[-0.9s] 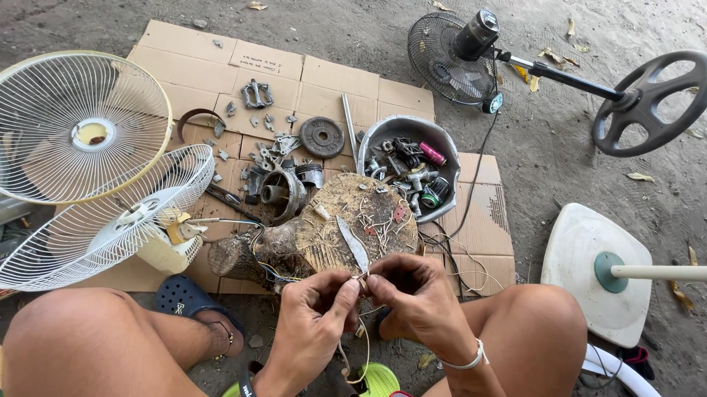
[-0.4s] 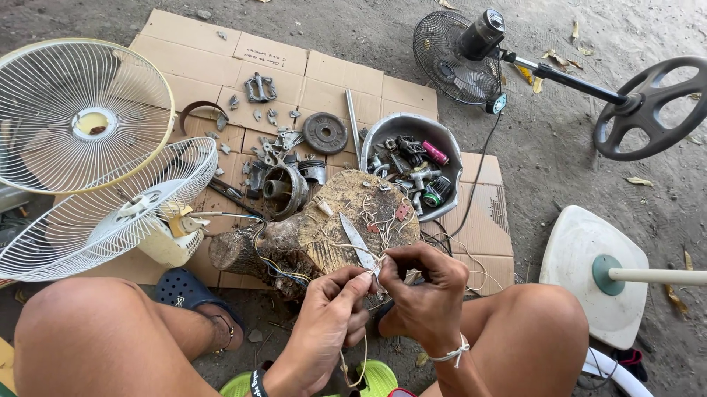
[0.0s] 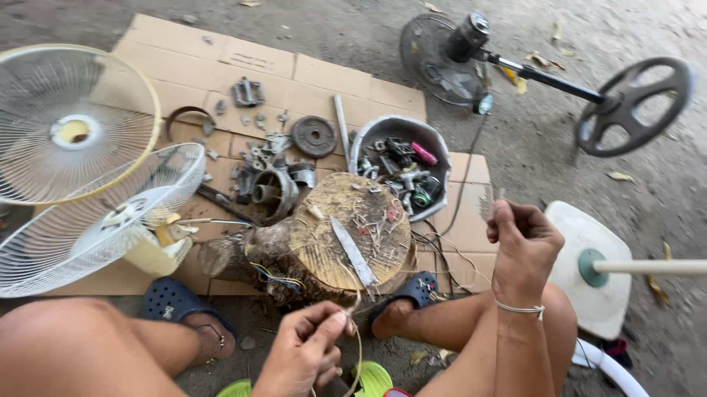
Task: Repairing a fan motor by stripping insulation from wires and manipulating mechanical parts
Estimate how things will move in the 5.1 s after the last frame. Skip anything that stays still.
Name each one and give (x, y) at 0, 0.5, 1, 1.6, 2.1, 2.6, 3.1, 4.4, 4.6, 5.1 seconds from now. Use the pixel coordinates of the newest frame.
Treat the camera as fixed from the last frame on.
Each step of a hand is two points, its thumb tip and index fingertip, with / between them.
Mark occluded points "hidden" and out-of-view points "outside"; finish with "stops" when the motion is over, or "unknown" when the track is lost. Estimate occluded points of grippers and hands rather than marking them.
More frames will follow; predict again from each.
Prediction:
thin cream-colored wire: (358, 334) (356, 334) (356, 329) (349, 323) (347, 319) (347, 317) (342, 315) (333, 314) (343, 306) (334, 295)
left hand: (341, 321)/(346, 331) (352, 304)/(360, 315) (346, 306)/(354, 311) (338, 307)/(341, 300) (336, 301)/(339, 289) (337, 304)/(345, 296) (346, 307)/(350, 301) (332, 310)/(336, 299) (333, 289)/(316, 259) (335, 298)/(334, 294)
right hand: (501, 206)/(500, 209) (399, 260)/(390, 249) (396, 274)/(380, 255) (363, 291)/(355, 279) (356, 292)/(351, 275) (357, 309)/(350, 290) (360, 294)/(357, 281) (357, 313)/(348, 297) (353, 308)/(351, 289) (345, 303)/(339, 288)

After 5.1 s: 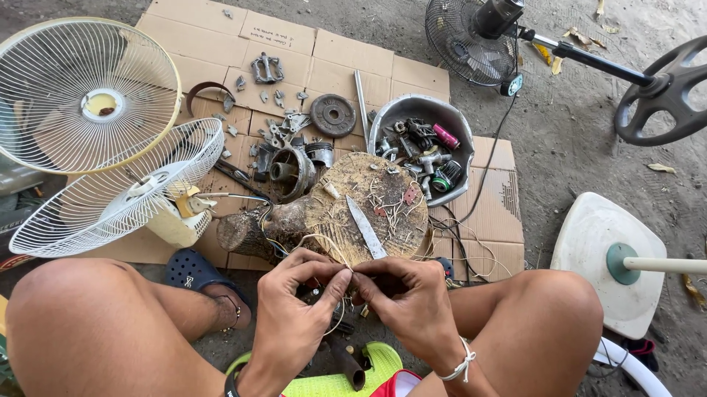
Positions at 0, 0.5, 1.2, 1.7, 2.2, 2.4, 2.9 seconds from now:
left hand: (347, 280)/(345, 277) (350, 271)/(358, 266) (344, 271)/(351, 270) (362, 288)/(367, 266) (352, 272)/(355, 269) (350, 271)/(354, 265) (342, 271)/(342, 260)
right hand: (356, 286)/(351, 271) (366, 268)/(360, 266) (369, 269)/(359, 261) (379, 262)/(371, 257) (356, 268)/(351, 267) (351, 271)/(347, 271) (360, 269)/(349, 260)

